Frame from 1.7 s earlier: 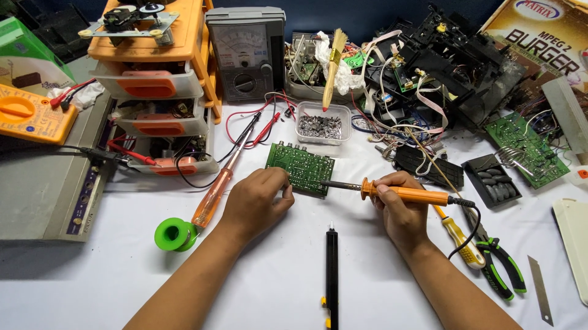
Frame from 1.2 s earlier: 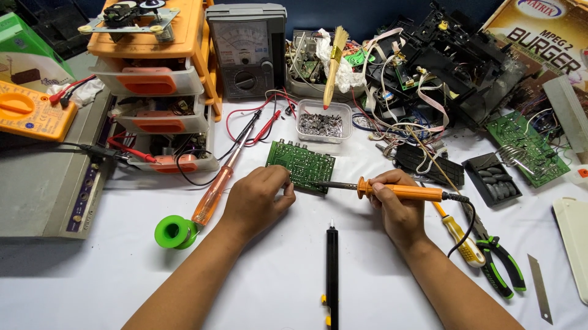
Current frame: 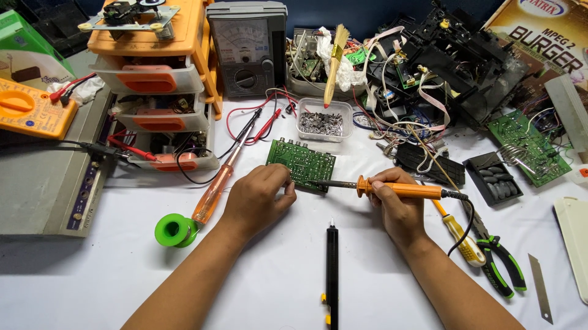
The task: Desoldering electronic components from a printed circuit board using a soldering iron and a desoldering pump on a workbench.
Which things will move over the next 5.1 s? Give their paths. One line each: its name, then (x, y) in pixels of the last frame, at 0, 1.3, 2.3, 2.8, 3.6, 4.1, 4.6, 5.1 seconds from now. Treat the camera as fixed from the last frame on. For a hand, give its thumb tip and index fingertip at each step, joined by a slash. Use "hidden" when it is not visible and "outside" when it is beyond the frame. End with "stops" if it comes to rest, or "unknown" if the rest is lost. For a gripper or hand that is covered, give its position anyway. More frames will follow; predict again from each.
orange soldering iron: (390, 189) (390, 189) (390, 189) (388, 188) (388, 189) (388, 189) (400, 186) (420, 176)
black and yellow desoldering pump: (332, 277) (332, 277) (333, 274) (261, 165) (267, 185) (269, 186) (263, 183) (271, 84)
thin solder wire: hidden (231, 200) (269, 201) stops
left hand: (290, 182)/(287, 186) (221, 158)/(221, 150) (352, 314)/(340, 310) (279, 179)/(274, 150) (287, 191)/(281, 178) (288, 190)/(283, 178) (280, 187)/(275, 173) (239, 64)/(276, 76)
right hand: (375, 182)/(371, 182) (376, 182)/(371, 181) (376, 184)/(374, 185) (375, 181)/(371, 182) (375, 182)/(371, 182) (376, 182)/(371, 182) (385, 176)/(381, 177) (412, 168)/(407, 167)

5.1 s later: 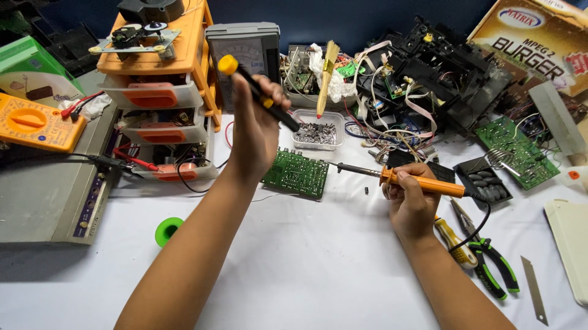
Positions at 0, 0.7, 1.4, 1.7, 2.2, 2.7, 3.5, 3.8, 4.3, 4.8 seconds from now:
orange soldering iron: (410, 181) (413, 178) (414, 180) (413, 180) (413, 180) (414, 180) outside outside (585, 181) (584, 190)
black and yellow desoldering pump: (264, 97) (290, 85) (286, 78) (288, 89) (289, 87) (280, 114) (317, 268) (315, 265) (312, 263) (311, 260)
left hand: (232, 80)/(268, 90) (288, 71)/(298, 69) (298, 74)/(299, 62) (259, 63)/(296, 80) (287, 73)/(301, 78) (310, 129)/(292, 100) (314, 279)/(325, 287) (309, 277)/(320, 286) (307, 281)/(313, 284) (302, 281)/(315, 280)
right hand: (401, 174)/(397, 172) (405, 172)/(399, 169) (405, 172)/(399, 170) (404, 173)/(399, 170) (404, 172)/(398, 170) (404, 174)/(398, 173) outside outside (578, 170)/(577, 175) (575, 181)/(586, 176)

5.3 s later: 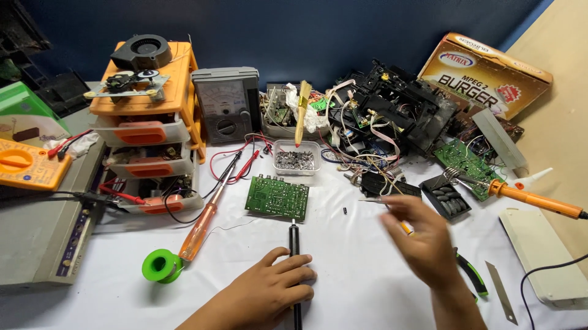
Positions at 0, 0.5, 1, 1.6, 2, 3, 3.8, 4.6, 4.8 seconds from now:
black and yellow desoldering pump: (296, 275) (277, 277) (263, 271) (257, 248) (261, 237) (258, 246) stops
green and brown printed circuit board: (277, 198) (277, 198) (278, 197) (308, 169) (325, 163) (286, 200) (285, 200) (300, 193) (293, 197)
left hand: (289, 297)/(303, 296) (281, 292)/(292, 290) (257, 284)/(275, 287) (256, 265)/(270, 261) (251, 254)/(271, 251) (297, 222)/(296, 184) (295, 219)/(288, 178) (306, 231)/(295, 198) (269, 203)/(278, 188)
right hand: (383, 217)/(383, 202) (300, 225)/(294, 184) (296, 225)/(297, 181) (328, 199)/(319, 179) (357, 188)/(321, 184) (320, 221)/(294, 228) (314, 222)/(290, 225) (308, 222)/(289, 220) (319, 205)/(329, 209)

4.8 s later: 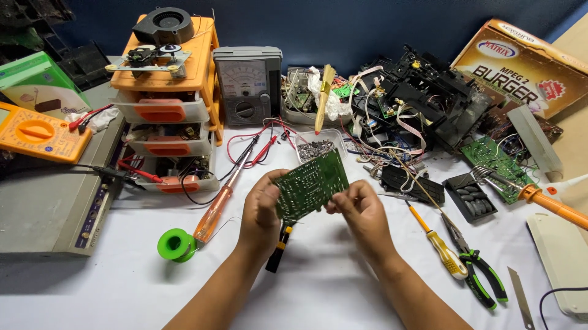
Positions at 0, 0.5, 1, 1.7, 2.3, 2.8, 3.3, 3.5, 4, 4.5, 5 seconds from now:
green and brown printed circuit board: (311, 185) (310, 196) (310, 195) (311, 195) (384, 153) (410, 146) (410, 147) (411, 147) (391, 153) (329, 188) (304, 189)
small black capacitor: (278, 142) (278, 142) (278, 142) (278, 142) (278, 142) (283, 140) (288, 141) (307, 159) (359, 207) hidden hidden
left hand: (288, 190)/(297, 175) (264, 172)/(298, 184) (267, 172)/(297, 186) (267, 169)/(292, 186) (260, 153)/(258, 140) (273, 154)/(277, 150) (289, 159)/(286, 156) (280, 161)/(276, 159) (352, 209)/(358, 197) (287, 183)/(306, 180) (283, 199)/(254, 152)
right hand: (337, 195)/(347, 200) (336, 197)/(338, 192) (336, 197)/(337, 193) (337, 196)/(339, 192) (415, 162)/(415, 161) (444, 162)/(441, 162) (445, 164)/(442, 163) (446, 165)/(443, 163) (427, 165)/(424, 164) (357, 187)/(364, 178) (346, 193)/(338, 170)

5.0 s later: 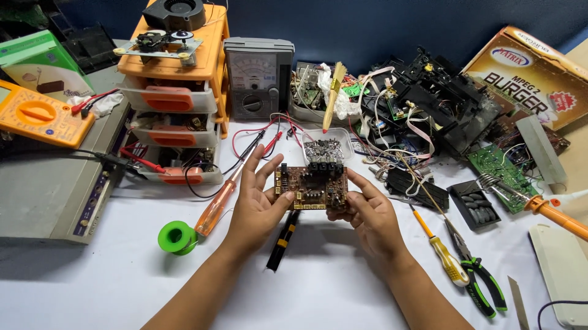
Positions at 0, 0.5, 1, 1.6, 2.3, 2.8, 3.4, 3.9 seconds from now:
left hand: (289, 197)/(262, 147) (293, 198)/(273, 153) (294, 199)/(281, 158) (297, 197)/(294, 176) (291, 192)/(289, 176) (293, 195)/(290, 178) stops
right hand: (352, 195)/(345, 171) (351, 199)/(348, 172) (352, 198)/(350, 171) (354, 197)/(354, 170) (356, 195)/(367, 164) (350, 197)/(345, 181) stops

